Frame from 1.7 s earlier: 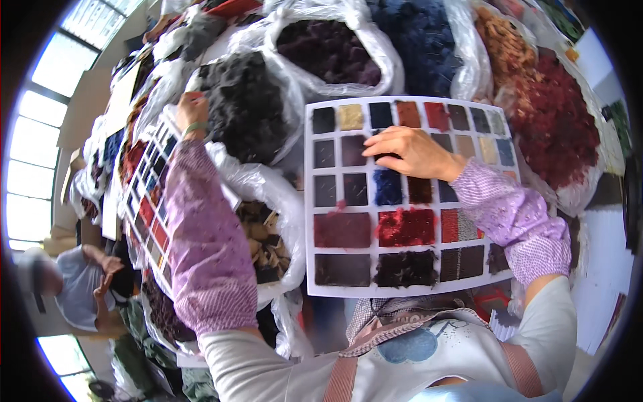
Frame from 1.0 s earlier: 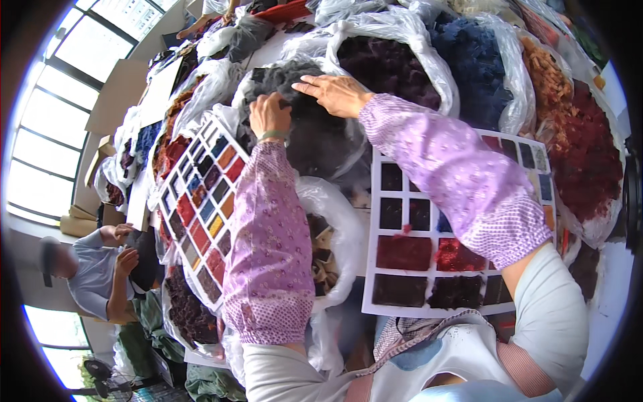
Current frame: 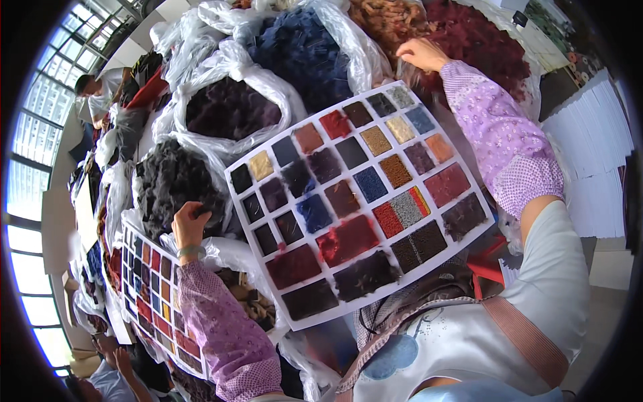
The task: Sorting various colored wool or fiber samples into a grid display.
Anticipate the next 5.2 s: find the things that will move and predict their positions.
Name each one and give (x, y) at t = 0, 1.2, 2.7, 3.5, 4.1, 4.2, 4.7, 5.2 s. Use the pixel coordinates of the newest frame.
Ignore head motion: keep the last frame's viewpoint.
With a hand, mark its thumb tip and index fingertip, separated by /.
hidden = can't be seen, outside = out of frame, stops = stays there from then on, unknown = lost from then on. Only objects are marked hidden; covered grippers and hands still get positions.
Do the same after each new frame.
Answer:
white swatch board with yellow samples: (159, 296) (159, 296) (159, 296) (159, 296) (159, 296) (159, 296) (161, 285) (269, 191)
dark gray fabric swatch: (202, 210) (254, 210) (256, 202) (256, 202) (256, 202) (256, 202) (256, 202) hidden
orange fabric swatch: hidden hidden (431, 36) (278, 261) (273, 292) (273, 292) (273, 292) hidden
blue fabric swatch: hidden hidden (254, 79) (267, 244) (262, 265) (262, 265) (262, 265) hidden
left hand: (206, 213)/(200, 202) (249, 207)/(249, 196) (246, 99)/(245, 83) (279, 245)/(274, 225) (206, 315)/(183, 317) (185, 350)/(171, 358) (191, 358)/(181, 357) (208, 363)/(204, 340)
right hand: (405, 56)/(402, 53) (398, 56)/(392, 42) (432, 42)/(433, 41) (285, 207)/(289, 204) (260, 240)/(260, 234) (237, 268)/(241, 264) (194, 307)/(206, 301) (354, 80)/(344, 100)

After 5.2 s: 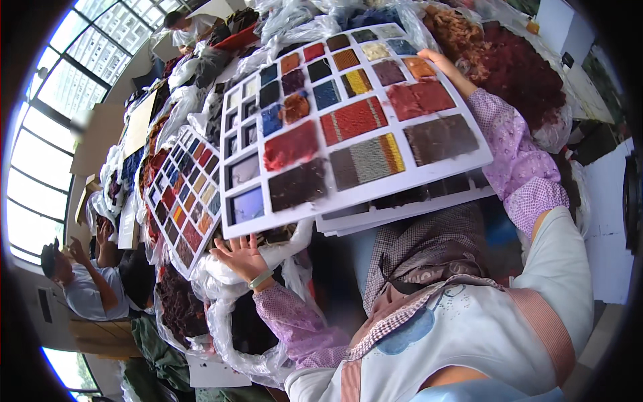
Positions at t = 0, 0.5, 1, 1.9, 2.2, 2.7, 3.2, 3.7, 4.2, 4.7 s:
white swatch board with yellow samples: (337, 113) (393, 142) stops
burgundy fabric swatch: hidden hidden hidden hidden hidden hidden (348, 78) (326, 177) (329, 182) (329, 182)
dark brown fabric swatch: hidden hidden hidden hidden hidden hidden (511, 113) (342, 205) (329, 219) (333, 217)
left hand: (212, 250)/(216, 236) (255, 155)/(243, 137) (501, 71)/(503, 69) (522, 83)/(524, 78) (513, 91)/(514, 89) (531, 101)/(530, 98) (327, 96)/(335, 79) (310, 197)/(322, 182) (327, 189)/(323, 164) (337, 215)/(324, 178)
right hand: (416, 53)/(407, 63) (533, 131)/(533, 127) (538, 202)/(543, 199) (568, 201)/(574, 196) (568, 207)/(576, 196) (577, 211)/(583, 206) (518, 102)/(515, 87) (368, 211)/(353, 190) (356, 227)/(334, 209) (348, 226)/(345, 208)

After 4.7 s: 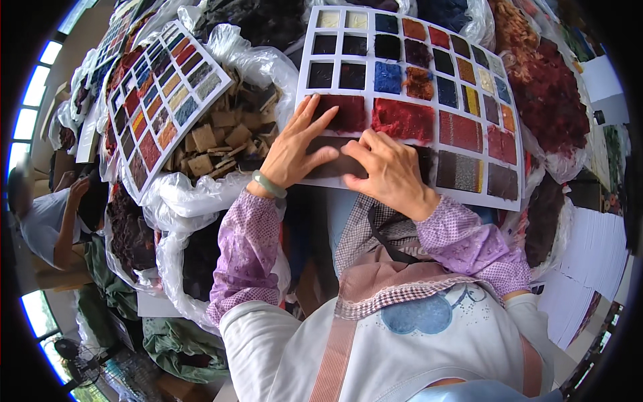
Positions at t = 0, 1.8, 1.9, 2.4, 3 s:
left hand: (339, 158)/(335, 108) (309, 172)/(306, 129) (310, 177)/(312, 136) outside/(419, 1) outside
right hand: (349, 174)/(352, 152) (395, 179)/(388, 164) (420, 171)/(410, 154) (508, 47)/(506, 40) (500, 44)/(502, 35)

